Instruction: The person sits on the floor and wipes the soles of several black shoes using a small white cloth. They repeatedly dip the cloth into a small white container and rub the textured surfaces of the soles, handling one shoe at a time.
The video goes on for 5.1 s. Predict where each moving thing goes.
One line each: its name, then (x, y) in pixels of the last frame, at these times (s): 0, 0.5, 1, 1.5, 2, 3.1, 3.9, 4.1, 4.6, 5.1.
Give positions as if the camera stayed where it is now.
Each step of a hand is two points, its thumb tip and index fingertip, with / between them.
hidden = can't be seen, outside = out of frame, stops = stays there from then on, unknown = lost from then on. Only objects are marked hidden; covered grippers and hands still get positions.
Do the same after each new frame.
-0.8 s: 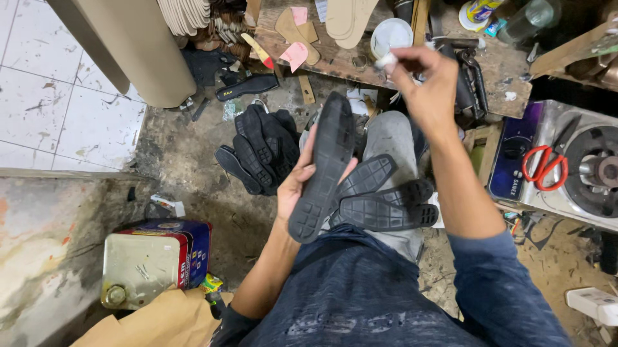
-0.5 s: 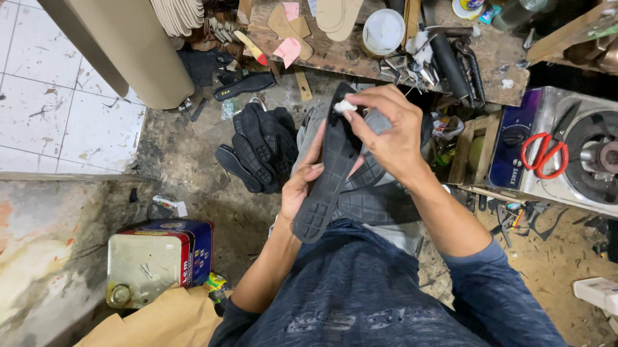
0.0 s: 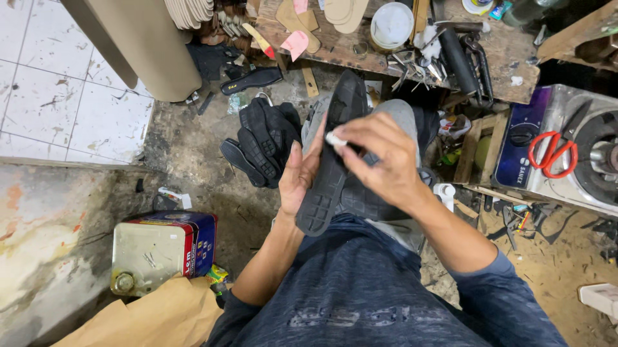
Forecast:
black rubber shoe sole: (334, 152) (325, 143) (324, 148) (316, 149) (319, 133) (319, 133) (307, 127) (289, 128) (279, 127) (305, 127)
small white cloth: (335, 140) (313, 189) (309, 188) (315, 206) (378, 123) (320, 193) (322, 181) (314, 192) stops
left hand: (292, 142)/(332, 115) (281, 135)/(320, 102) (312, 152)/(315, 111) (301, 147)/(314, 117) (292, 158)/(311, 108) (292, 160)/(310, 108) (289, 146)/(285, 94) (283, 147)/(262, 98) (276, 147)/(247, 100) (295, 152)/(284, 99)
right hand: (340, 149)/(339, 135) (320, 195)/(317, 182) (319, 198)/(314, 185) (326, 215)/(316, 204) (382, 130)/(388, 116) (325, 200)/(324, 190) (328, 188)/(327, 181) (319, 201)/(318, 192) (327, 197)/(328, 185) (326, 195)/(324, 185)

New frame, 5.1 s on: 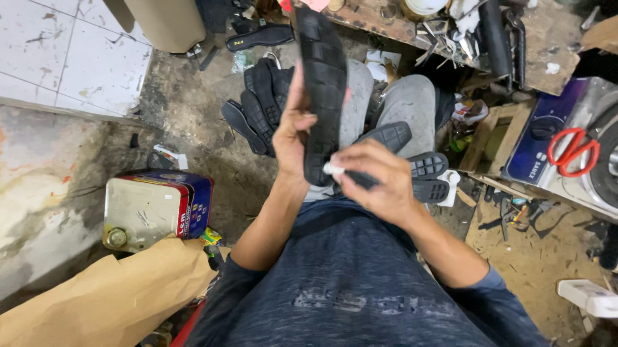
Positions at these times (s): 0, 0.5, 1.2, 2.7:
black rubber shoe sole: (323, 96) (345, 107) (345, 117) (241, 115)
small white cloth: (332, 169) (353, 133) (332, 177) (392, 141)
left hand: (311, 124)/(303, 61) (322, 131)/(333, 74) (322, 123)/(341, 81) (226, 131)/(207, 111)
right hand: (339, 175)/(339, 163) (356, 139)/(361, 128) (338, 185)/(344, 178) (395, 147)/(402, 133)

